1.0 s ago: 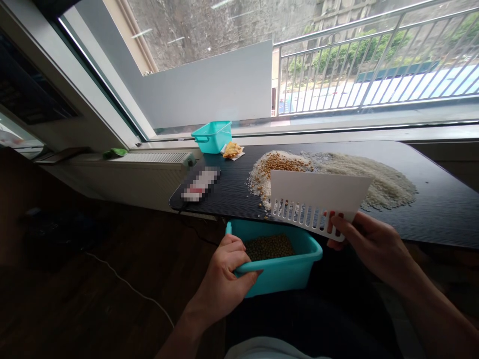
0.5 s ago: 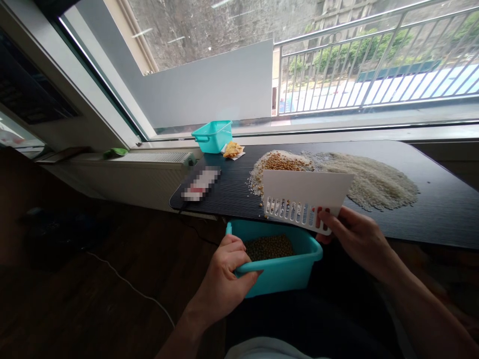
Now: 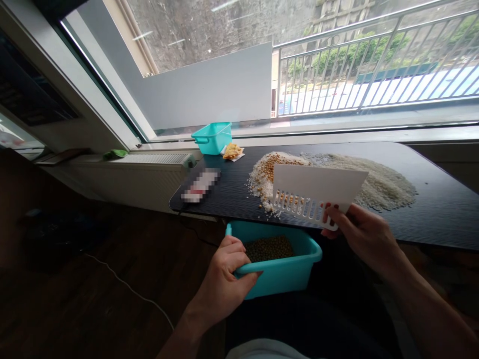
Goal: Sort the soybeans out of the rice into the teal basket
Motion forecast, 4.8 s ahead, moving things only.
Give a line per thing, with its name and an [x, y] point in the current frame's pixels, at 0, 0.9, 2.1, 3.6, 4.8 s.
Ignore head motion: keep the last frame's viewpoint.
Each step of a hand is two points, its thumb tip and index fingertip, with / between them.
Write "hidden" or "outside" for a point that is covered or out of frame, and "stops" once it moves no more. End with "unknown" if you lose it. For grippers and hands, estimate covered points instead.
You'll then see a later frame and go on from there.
white slotted plastic scraper: [317, 193] [290, 188] [304, 197] [333, 206] [364, 174]
teal basket with soybeans: [274, 260] [273, 260] [276, 259] [279, 262] [308, 271]
left hand: [254, 264]/[245, 281] [254, 264]/[246, 283] [255, 265]/[247, 284] [259, 265]/[251, 283] [281, 271]/[273, 284]
right hand: [323, 205]/[324, 214] [301, 199]/[302, 208] [317, 212]/[315, 218] [336, 232]/[333, 234] [372, 193]/[371, 202]

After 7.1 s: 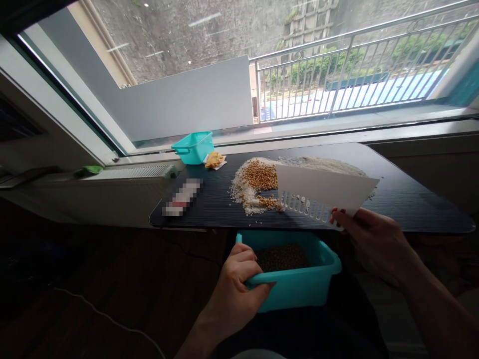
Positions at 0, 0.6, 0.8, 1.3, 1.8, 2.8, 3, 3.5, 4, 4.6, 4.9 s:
white slotted plastic scraper: [322, 193] [321, 193] [318, 194] [318, 197] [313, 192] [321, 202] [320, 200] [303, 199] [304, 202] [279, 205] [301, 204]
right hand: [333, 211]/[334, 219] [329, 209]/[330, 219] [329, 210]/[331, 220] [329, 215]/[333, 223] [323, 208]/[327, 220] [333, 219]/[337, 230] [332, 221]/[334, 229] [317, 217]/[319, 227] [320, 222]/[320, 230] [297, 224]/[299, 234] [311, 224]/[310, 230]

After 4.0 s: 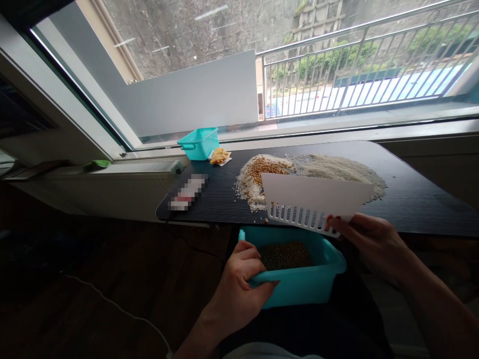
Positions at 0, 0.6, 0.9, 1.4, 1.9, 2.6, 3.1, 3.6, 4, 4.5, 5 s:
white slotted plastic scraper: [312, 200] [287, 203] [310, 202] [344, 184] [314, 187] [331, 201] [315, 200] [310, 198] [323, 197] [318, 200] [315, 202]
right hand: [329, 221]/[328, 229] [306, 222]/[306, 232] [320, 223]/[318, 228] [346, 204]/[346, 215] [323, 206]/[323, 215] [340, 223]/[342, 228] [327, 218]/[330, 229] [322, 216]/[326, 226] [334, 218]/[334, 226] [329, 219]/[332, 229] [328, 218]/[329, 228]

